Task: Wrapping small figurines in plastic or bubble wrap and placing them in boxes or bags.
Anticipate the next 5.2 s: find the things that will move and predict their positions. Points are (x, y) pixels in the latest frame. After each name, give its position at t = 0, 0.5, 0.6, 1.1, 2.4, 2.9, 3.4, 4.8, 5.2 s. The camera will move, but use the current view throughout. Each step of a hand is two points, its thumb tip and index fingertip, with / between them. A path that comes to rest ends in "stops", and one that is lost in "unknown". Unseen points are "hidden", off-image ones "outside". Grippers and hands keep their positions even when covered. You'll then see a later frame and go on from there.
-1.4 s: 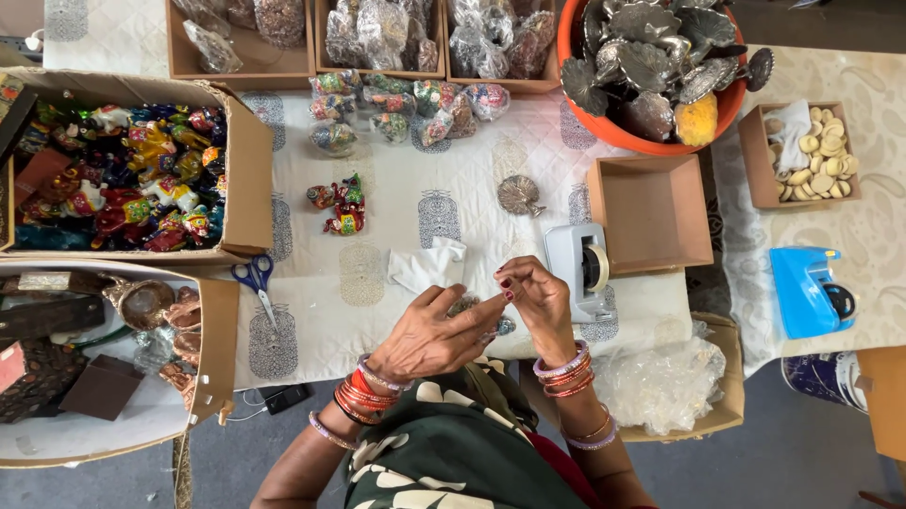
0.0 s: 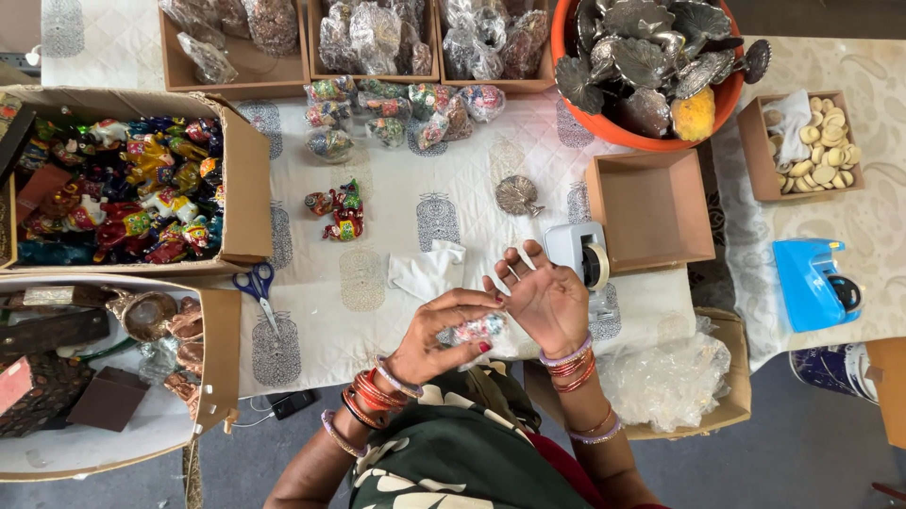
plastic-wrapped colorful figurine: (476, 332) (465, 321) (469, 319) (469, 295) (470, 305) (478, 306) (458, 283) (506, 229) (496, 241)
small white cloth: (426, 270) (426, 270) (426, 270) (426, 270) (426, 270) (426, 270) (426, 270) (440, 270) (444, 277)
left hand: (481, 349)/(496, 313) (455, 318)/(478, 307) (459, 315)/(479, 301) (467, 300)/(473, 280) (489, 321)/(479, 281) (477, 319)/(482, 292) (453, 285)/(460, 263) (419, 264)/(412, 250) (478, 246)/(476, 208)
right hand: (555, 269)/(530, 248) (502, 308)/(503, 282) (501, 299)/(504, 291) (516, 329)/(519, 322) (483, 310)/(490, 260) (486, 306)/(475, 262) (485, 310)/(495, 280) (509, 249)/(513, 229) (490, 255)/(498, 227)

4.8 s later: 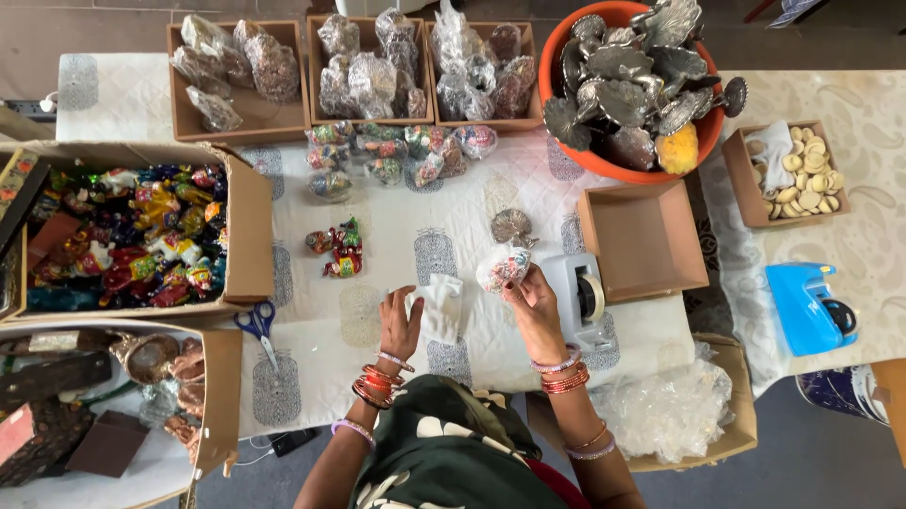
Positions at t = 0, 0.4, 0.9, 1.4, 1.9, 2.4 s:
plastic-wrapped colorful figurine: (503, 267) (493, 279) (481, 293) (478, 305) stops
small white cloth: (440, 307) (444, 315) (449, 326) stops
left hand: (419, 302)/(412, 289) (476, 287)/(472, 250) (456, 289)/(461, 277) (457, 301)/(458, 290) (454, 305)/(458, 292) (455, 296)/(455, 270)
right hand: (506, 287)/(509, 267) (488, 293)/(495, 266) (481, 313)/(483, 278) (476, 321)/(474, 288) stops

